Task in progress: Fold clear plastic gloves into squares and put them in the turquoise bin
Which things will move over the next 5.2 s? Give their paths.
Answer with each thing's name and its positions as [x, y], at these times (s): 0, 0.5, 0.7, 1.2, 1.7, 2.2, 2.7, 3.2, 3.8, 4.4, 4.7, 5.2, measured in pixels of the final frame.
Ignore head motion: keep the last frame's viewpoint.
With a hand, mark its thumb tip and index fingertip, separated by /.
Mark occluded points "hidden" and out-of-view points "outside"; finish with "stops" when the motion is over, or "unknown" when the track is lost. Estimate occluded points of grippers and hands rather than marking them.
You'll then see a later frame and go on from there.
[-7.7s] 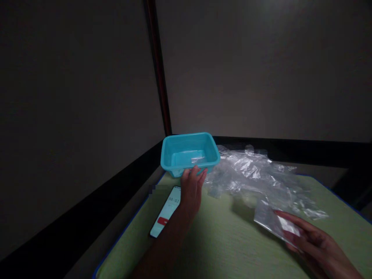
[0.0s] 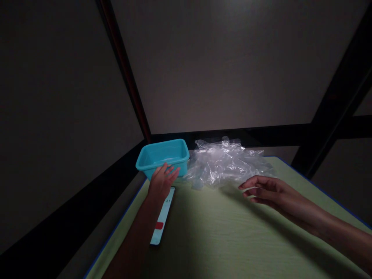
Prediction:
clear plastic glove: hidden hidden hidden hidden [229, 169] [238, 193] [236, 209] [239, 230] [243, 238] [244, 243] stops
left hand: [167, 165]/[167, 165] [168, 166]/[168, 165] [169, 167]/[169, 166] [199, 172]/[193, 168] [217, 156]/[215, 154] [225, 203]/[229, 207] [223, 220]/[228, 227] [248, 261]/[246, 267] outside outside/[274, 269] outside/[273, 269] outside/[274, 268]
right hand: [244, 189]/[243, 189] [236, 195]/[234, 197] [235, 197]/[234, 200] [242, 188]/[242, 192] [242, 166]/[243, 163] [254, 199]/[254, 203] [254, 219]/[256, 228] [257, 214]/[260, 224] [277, 197]/[260, 196] [249, 212]/[253, 213] [250, 210]/[252, 206] [249, 207]/[253, 206]

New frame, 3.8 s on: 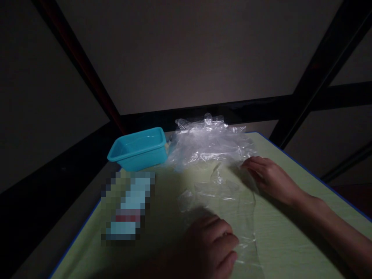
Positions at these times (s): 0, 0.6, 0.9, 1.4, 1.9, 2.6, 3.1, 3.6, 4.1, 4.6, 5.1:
clear plastic glove: [221, 213] [222, 218] [221, 219] [222, 219] [222, 221] [222, 221] [222, 221] [222, 221] [222, 221] [222, 220] [224, 223]
left hand: [240, 263]/[236, 256] outside/[247, 237] [246, 278]/[247, 237] [246, 275]/[247, 237] [245, 276]/[248, 237] [245, 277]/[246, 237] [245, 276]/[248, 237] [243, 276]/[247, 237] [245, 276]/[247, 238] [245, 275]/[246, 238] outside/[250, 248]
right hand: [254, 170]/[239, 171] [227, 189]/[232, 189] [229, 185]/[231, 181] [228, 183]/[232, 182] [227, 183]/[232, 186] [227, 185]/[228, 171] [231, 175]/[235, 162] [234, 173]/[235, 165] [233, 177]/[235, 165] [234, 174]/[242, 157] [235, 172]/[229, 162]

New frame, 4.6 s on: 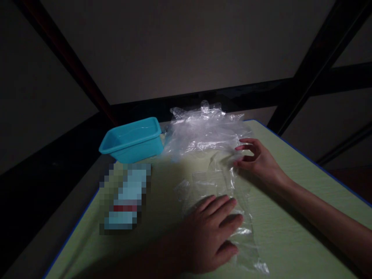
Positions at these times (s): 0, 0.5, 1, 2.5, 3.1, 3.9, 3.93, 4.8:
left hand: [242, 255]/[243, 221] [244, 264]/[247, 230] outside/[255, 240] [236, 262]/[239, 248] [236, 261]/[238, 247] stops
right hand: [232, 162]/[240, 144] [233, 159]/[226, 149] [228, 169]/[220, 165] [206, 191]/[197, 179] [204, 194]/[204, 194] [203, 181]/[204, 177] [203, 180]/[204, 176] [203, 180]/[197, 169]

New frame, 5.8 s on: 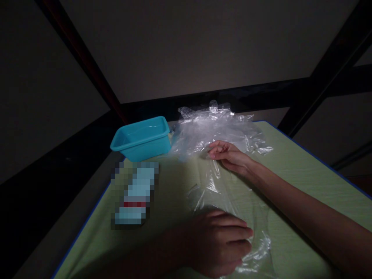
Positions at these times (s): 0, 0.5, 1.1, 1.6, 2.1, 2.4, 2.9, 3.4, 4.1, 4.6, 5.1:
left hand: [244, 264]/[247, 250] [244, 263]/[247, 249] [244, 263]/[251, 249] [195, 185]/[196, 178] [192, 194]/[191, 195] [195, 190]/[193, 191] [191, 190]/[195, 179] [182, 180]/[187, 167] [187, 178]/[182, 162] [187, 182]/[189, 169] [190, 194]/[193, 175]
right hand: [210, 157]/[211, 147] [208, 157]/[209, 152] [198, 174]/[189, 167] [209, 189]/[199, 187] [216, 215]/[205, 211] [216, 215]/[205, 211] [217, 216]/[204, 211] [217, 216]/[204, 212] [214, 227]/[200, 205] [213, 216]/[199, 198] [226, 186]/[215, 170]

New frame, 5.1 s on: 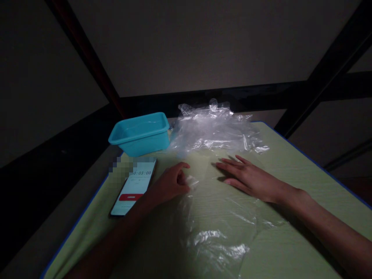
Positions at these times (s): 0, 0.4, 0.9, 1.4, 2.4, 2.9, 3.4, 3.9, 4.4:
clear plastic glove: [228, 207] [232, 205] [234, 202] stops
left hand: [188, 189]/[191, 171] [191, 179]/[193, 171] [183, 178]/[187, 164] [195, 187]/[199, 188] [196, 190]/[200, 187] [195, 189]/[198, 189] [195, 188]/[205, 177] stops
right hand: [224, 182]/[213, 166] [234, 171]/[224, 166] [238, 171]/[230, 165] [215, 192]/[208, 182] [223, 172]/[214, 168] [229, 180]/[228, 183] [223, 184]/[212, 175] [222, 186]/[210, 180] [228, 180]/[215, 178]

